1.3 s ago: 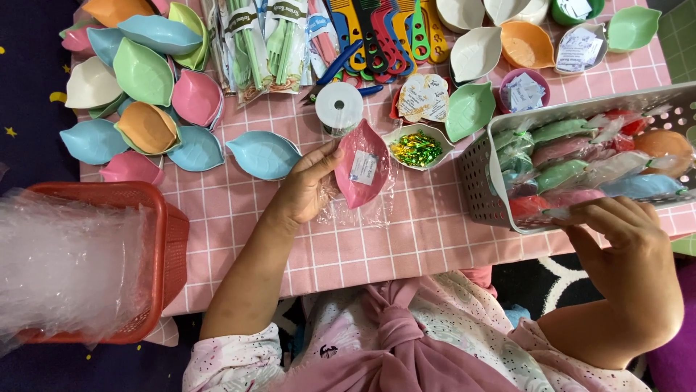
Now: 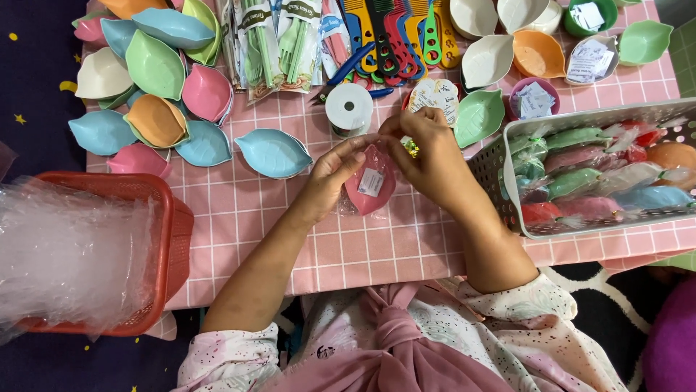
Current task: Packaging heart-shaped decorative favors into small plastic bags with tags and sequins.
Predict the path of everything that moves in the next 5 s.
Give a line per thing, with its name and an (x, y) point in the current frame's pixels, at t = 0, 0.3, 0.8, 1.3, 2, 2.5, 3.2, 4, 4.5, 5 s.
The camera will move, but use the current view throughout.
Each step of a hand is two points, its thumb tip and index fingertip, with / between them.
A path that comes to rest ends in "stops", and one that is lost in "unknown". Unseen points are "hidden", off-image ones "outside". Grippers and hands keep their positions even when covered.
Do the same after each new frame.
pink leaf-shaped dish with tag in clear plastic bag: (370, 180) (366, 177) (365, 178) (363, 176) (364, 179) (368, 184) (368, 203) (361, 216) (372, 209) (384, 215)
small gold twist tie: hidden hidden hidden hidden hidden (397, 129) (370, 166) (375, 177) (375, 169) (380, 178)
left hand: (364, 153)/(374, 132) (357, 150)/(366, 129) (358, 155)/(366, 135) (356, 146)/(368, 135) (355, 142)/(366, 136) (343, 145)/(356, 144) (372, 161)/(372, 152) (370, 172)/(381, 172) (367, 167)/(372, 169) (378, 180)/(381, 178)
right hand: (386, 136)/(385, 131) (420, 135)/(421, 137) (430, 144)/(436, 149) (426, 147)/(428, 153) (411, 136)/(405, 131) (401, 146)/(399, 142) (373, 173)/(371, 160) (382, 165)/(375, 171) (383, 177)/(382, 171) (383, 180)/(376, 172)

